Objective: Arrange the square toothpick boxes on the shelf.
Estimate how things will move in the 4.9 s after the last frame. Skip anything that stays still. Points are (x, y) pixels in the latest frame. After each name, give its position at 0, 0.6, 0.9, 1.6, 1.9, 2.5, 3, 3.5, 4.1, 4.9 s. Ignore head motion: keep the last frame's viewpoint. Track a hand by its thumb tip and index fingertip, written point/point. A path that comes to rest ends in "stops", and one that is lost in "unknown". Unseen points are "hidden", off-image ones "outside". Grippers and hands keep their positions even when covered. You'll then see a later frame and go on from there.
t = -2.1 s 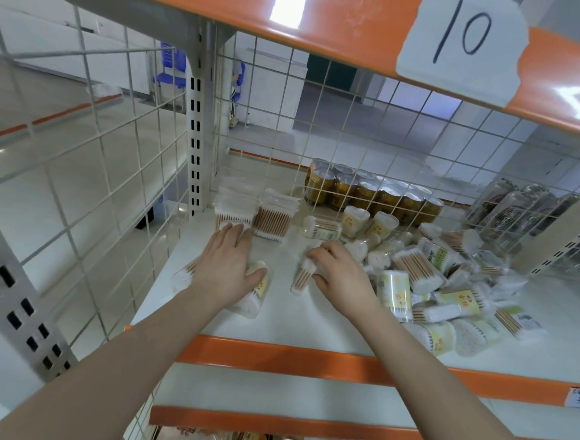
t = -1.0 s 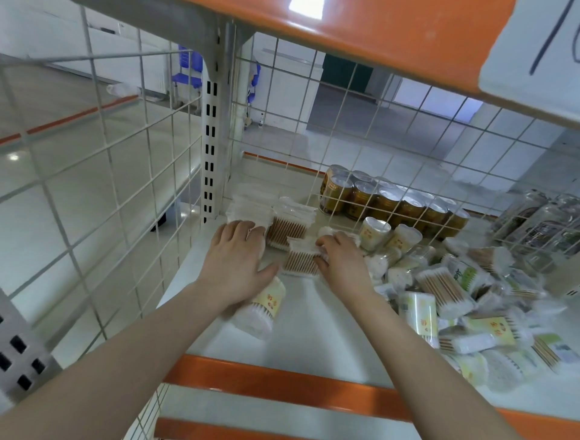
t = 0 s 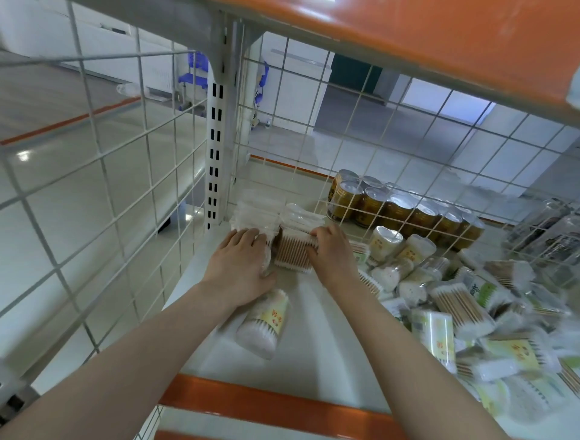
square bag of cotton swabs with green label: hidden hidden hidden (350, 294) (350, 294) (351, 286) (339, 299) (338, 332) (351, 327) (371, 305)
left hand: (282, 264)/(271, 223) (282, 264)/(271, 223) (282, 264)/(271, 222) (282, 271)/(279, 244) (292, 283)/(288, 280) (306, 299)/(307, 292) (303, 301)/(309, 289) (299, 307)/(305, 291) (306, 316)/(313, 300) (311, 306)/(316, 290)
right hand: (309, 241)/(312, 230) (314, 247)/(317, 233) (312, 244)/(313, 231) (331, 244)/(329, 228) (361, 262)/(356, 257) (338, 291)/(350, 275) (326, 307)/(336, 284) (328, 352)/(329, 307) (352, 337)/(343, 293) (360, 304)/(355, 280)

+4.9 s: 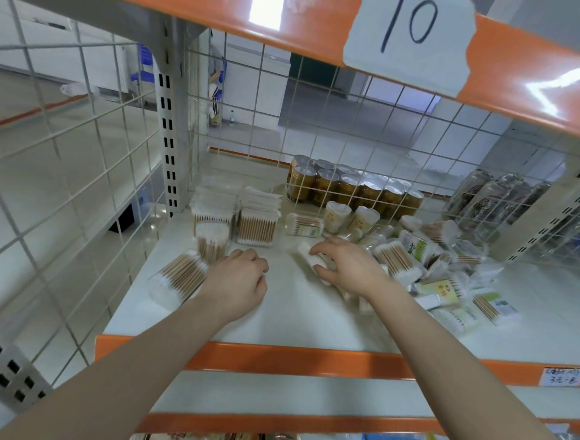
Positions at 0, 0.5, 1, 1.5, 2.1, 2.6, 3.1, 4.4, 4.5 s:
square bag of cotton swabs with green label: (317, 261) (316, 259) (289, 248) (287, 249) (282, 254) (282, 253) (310, 250) (274, 247) (268, 245)
left hand: (267, 268)/(272, 257) (267, 265)/(272, 252) (279, 271)/(268, 244) (276, 267)/(270, 249) (272, 268)/(262, 251) (271, 266)/(260, 247) (243, 267)/(248, 252) (226, 270)/(224, 239) (225, 266)/(224, 238)
right hand: (312, 265)/(308, 246) (321, 253)/(318, 238) (310, 238)/(302, 226) (312, 230)/(300, 220) (309, 236)/(299, 228) (304, 238)/(297, 228) (323, 244)/(320, 230) (287, 247)/(286, 228) (282, 243)/(282, 227)

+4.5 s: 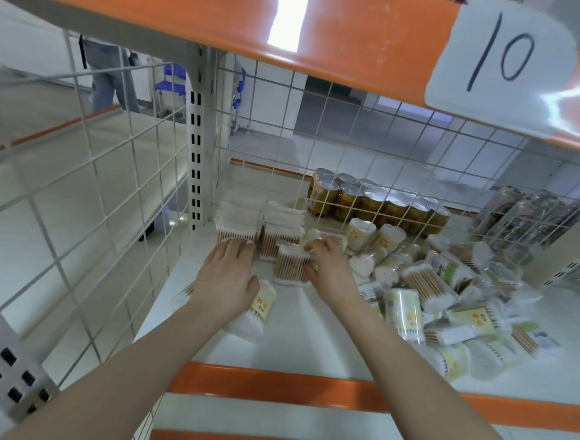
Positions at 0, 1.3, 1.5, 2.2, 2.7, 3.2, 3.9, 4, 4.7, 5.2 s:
square bag of cotton swabs with green label: (293, 265) (280, 255) stops
clear plastic tub of cotton swabs: (324, 238) (324, 238) (322, 241) (315, 250) (318, 281) (316, 304) (286, 323) (284, 323) (275, 324) (264, 317)
left hand: (249, 285)/(248, 255) (260, 269)/(264, 251) (259, 267)/(263, 251) (254, 268)/(253, 257) (254, 291)/(258, 272) (259, 327)/(260, 313) (249, 305)/(262, 288) (251, 301)/(262, 286) (276, 297)/(283, 273) (332, 299)/(333, 273)
right hand: (306, 262)/(306, 245) (334, 249)/(328, 230) (330, 250)/(324, 229) (323, 257)/(320, 240) (325, 286)/(316, 265) (318, 301)/(326, 292) (297, 316)/(297, 317) (295, 316)/(296, 319) (333, 314)/(321, 302) (411, 292)/(396, 283)

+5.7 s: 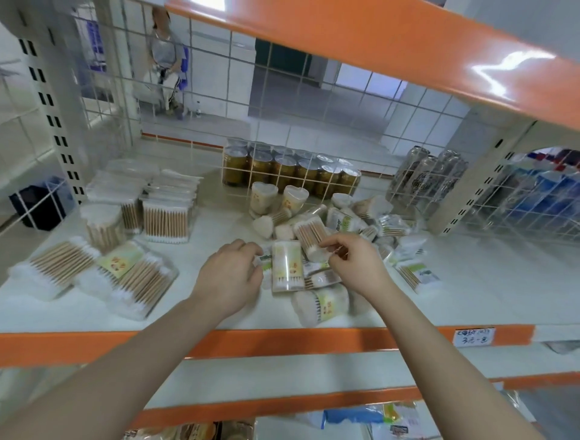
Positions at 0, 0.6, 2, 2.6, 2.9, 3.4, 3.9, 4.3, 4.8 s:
square bag of cotton swabs with green label: (323, 279) (324, 276) (304, 243) (255, 243) (244, 250) (233, 243) (229, 244) (225, 242) (217, 238)
clear swab tub with yellow-green label: (287, 266) (288, 265) (270, 285) (250, 290) stops
left hand: (259, 260)/(262, 243) (275, 270)/(282, 254) (276, 269)/(267, 257) (232, 246)/(233, 232) (222, 240)/(224, 226) (208, 219)/(203, 205) (204, 220)/(205, 210) (204, 223)/(206, 207) (186, 219)/(191, 200)
right hand: (333, 255)/(318, 244) (339, 278)/(332, 261) (330, 232)/(323, 217) (277, 250)/(276, 208) (265, 257)/(263, 244) (251, 259)/(248, 239) (251, 259)/(244, 237) (248, 241)/(250, 216) (239, 222)/(241, 212)

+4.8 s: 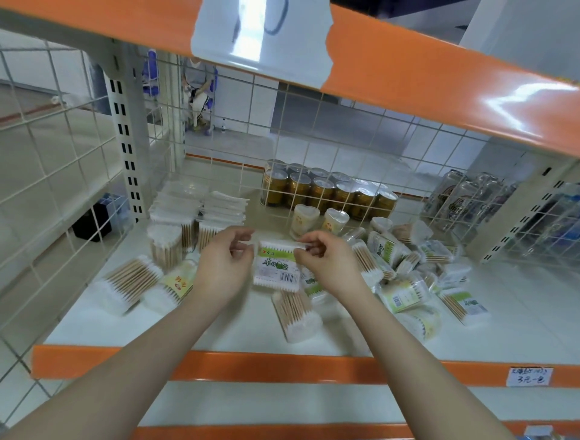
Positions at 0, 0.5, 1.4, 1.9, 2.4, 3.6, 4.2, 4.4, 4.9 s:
square bag of cotton swabs with green label: (277, 264) (274, 239) (270, 238) (263, 233) (258, 218) (261, 213) (266, 215) stops
left hand: (247, 243)/(250, 225) (209, 252)/(216, 236) (217, 253)/(221, 235) (226, 242)/(225, 233) (226, 241)/(227, 236) (235, 240)/(238, 234) (261, 257)/(267, 249) (293, 274)/(287, 265) (318, 320)/(305, 277)
right hand: (295, 248)/(297, 238) (287, 231)/(292, 228) (286, 241)/(274, 226) (275, 232)/(274, 218) (272, 221)/(272, 207) (274, 211)/(274, 198) (300, 236)/(293, 224) (317, 245)/(306, 231) (325, 258)/(313, 244)

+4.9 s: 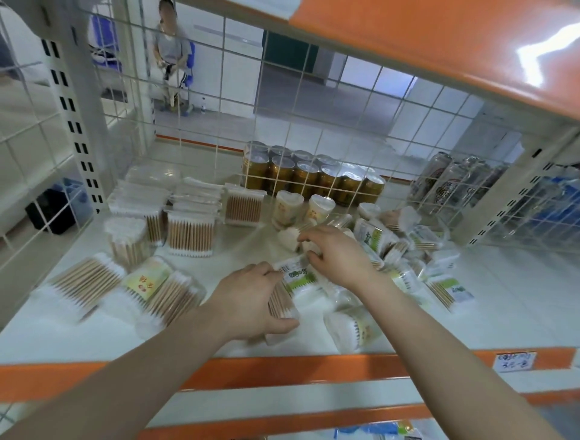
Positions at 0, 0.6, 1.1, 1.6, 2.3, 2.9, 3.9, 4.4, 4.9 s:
clear swab tub with yellow-green label: (280, 310) (245, 303) (232, 298) (229, 305) (228, 299) stops
square bag of cotton swabs with green label: (297, 276) (288, 279) (278, 276) (278, 255) (259, 235) (258, 236) (248, 239) (254, 239) (273, 245)
left hand: (301, 318)/(287, 271) (259, 312)/(255, 266) (251, 304)/(248, 263) (243, 267)/(246, 248) (250, 250)/(240, 249) (228, 236)/(227, 234) (214, 231)/(220, 217) (227, 236)/(229, 218) (208, 242)/(214, 226)
right hand: (308, 249)/(296, 234) (293, 297)/(275, 261) (280, 296)/(272, 260) (268, 258)/(269, 215) (267, 222)/(272, 211) (274, 252)/(277, 242) (261, 261)/(262, 248) (266, 249)/(263, 234) (277, 257)/(281, 218)

